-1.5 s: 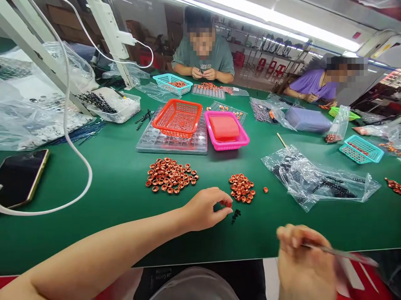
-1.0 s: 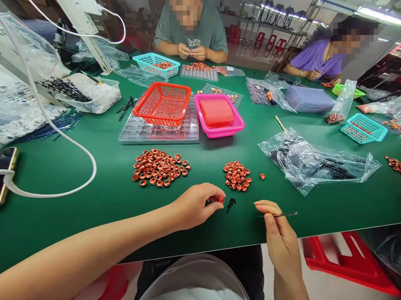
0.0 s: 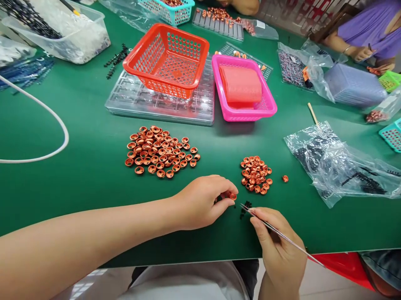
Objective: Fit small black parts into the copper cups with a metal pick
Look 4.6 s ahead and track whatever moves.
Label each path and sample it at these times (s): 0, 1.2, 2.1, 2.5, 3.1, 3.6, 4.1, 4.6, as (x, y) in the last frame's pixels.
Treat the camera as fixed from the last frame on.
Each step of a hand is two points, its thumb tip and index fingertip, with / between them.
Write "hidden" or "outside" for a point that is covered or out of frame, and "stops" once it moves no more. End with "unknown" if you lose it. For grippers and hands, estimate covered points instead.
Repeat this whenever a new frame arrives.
metal tweezers: (282, 235) (275, 242) (281, 250) (284, 254) (280, 255) (283, 255) stops
small copper cup: (232, 197) (232, 198) (237, 208) stops
left hand: (232, 201)/(237, 200) (233, 201)/(237, 200) (234, 215)/(242, 214) (234, 214)/(242, 214) (237, 214)/(241, 214) (235, 213)/(240, 215) (238, 214)/(241, 214) (237, 214)/(241, 215)
right hand: (256, 222)/(255, 215) (250, 226)/(249, 220) unknown

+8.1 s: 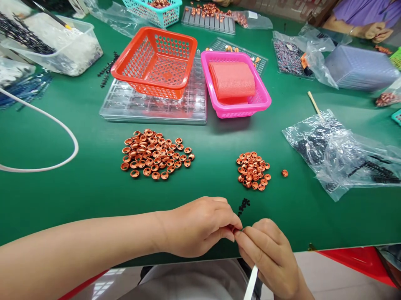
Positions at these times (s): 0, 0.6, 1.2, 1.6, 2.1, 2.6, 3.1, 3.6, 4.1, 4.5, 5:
metal tweezers: (254, 273) (253, 272) (250, 268) (249, 267) (249, 267) (280, 261) (272, 262) (276, 244) (304, 229) (313, 241) (290, 245)
small copper cup: (235, 231) (235, 233) (235, 230) (234, 229) (234, 227) (234, 218) hidden hidden hidden (234, 204) (238, 202)
left hand: (234, 233)/(241, 238) (234, 236)/(239, 240) (234, 232)/(239, 237) (232, 231)/(238, 237) (231, 230)/(237, 237) (234, 220)/(238, 220) (228, 218)/(232, 212) (229, 225)/(227, 221) (222, 197)/(229, 195) (233, 207)/(240, 204) (238, 206)/(244, 203)
right hand: (246, 247)/(236, 235) (245, 250)/(234, 240) (243, 247)/(231, 236) (241, 246)/(229, 234) (239, 242)/(229, 238) (256, 231)/(258, 226) (257, 228)/(257, 226) (267, 227)/(266, 219) (291, 223)/(275, 212) (288, 229)/(279, 219) (266, 229)/(266, 224)

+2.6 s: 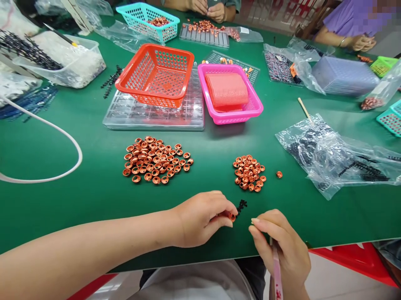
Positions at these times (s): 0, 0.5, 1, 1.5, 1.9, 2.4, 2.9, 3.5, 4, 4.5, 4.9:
metal tweezers: (275, 257) (268, 258) (271, 241) (296, 225) (305, 236) (284, 240) (280, 237) (279, 237) (281, 238) (280, 239) (277, 242)
small copper cup: (232, 217) hidden hidden hidden (232, 204) stops
left hand: (231, 219)/(235, 220) (226, 219)/(230, 213) (227, 226)/(225, 221) (220, 198)/(227, 197) (230, 207)/(237, 204) (235, 206)/(240, 204) (236, 208)/(240, 204) stops
right hand: (253, 229)/(254, 224) (254, 227)/(253, 225) (262, 226)/(261, 217) (284, 220)/(270, 210) (283, 226)/(274, 217) (261, 227)/(261, 222) (258, 224)/(255, 217) (255, 225)/(255, 217) (256, 225)/(256, 218) (255, 225)/(254, 218) (253, 226)/(251, 219)

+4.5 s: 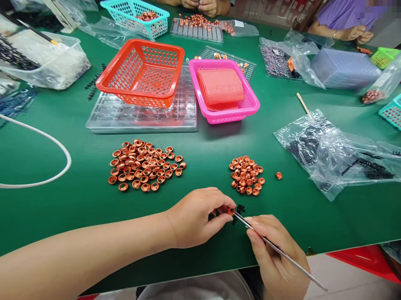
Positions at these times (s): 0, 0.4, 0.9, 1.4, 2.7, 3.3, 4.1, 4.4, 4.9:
metal tweezers: (281, 252) (278, 254) (284, 255) (291, 258) (282, 246) (282, 248) (279, 248) (278, 249) (283, 262)
small copper cup: (231, 211) (230, 211) (230, 210) (228, 209) (225, 204) (225, 204) (226, 204) (226, 205) (228, 215)
left hand: (230, 217)/(237, 212) (230, 217)/(237, 213) (229, 216)/(236, 213) (226, 214)/(233, 212) (223, 209)/(230, 206) (224, 210)/(230, 207) (224, 210)/(230, 207) (223, 210)/(230, 207) (226, 220)/(235, 219)
right hand: (253, 234)/(252, 227) (251, 235)/(249, 228) (257, 237)/(257, 231) (263, 241)/(262, 234) (257, 232)/(257, 227) (256, 233)/(255, 230) (254, 232)/(253, 226) (253, 233)/(251, 227) (257, 240)/(256, 239)

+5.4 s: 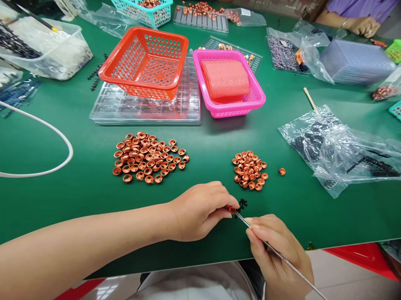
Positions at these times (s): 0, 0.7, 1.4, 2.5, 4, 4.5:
metal tweezers: (281, 256) (269, 258) (269, 256) (263, 258) (271, 259) (273, 259)
right hand: (254, 234)/(254, 231) (250, 237)/(250, 234) (250, 237)/(252, 235) (247, 241)/(245, 236) (253, 238)/(253, 235) (253, 237)/(253, 234)

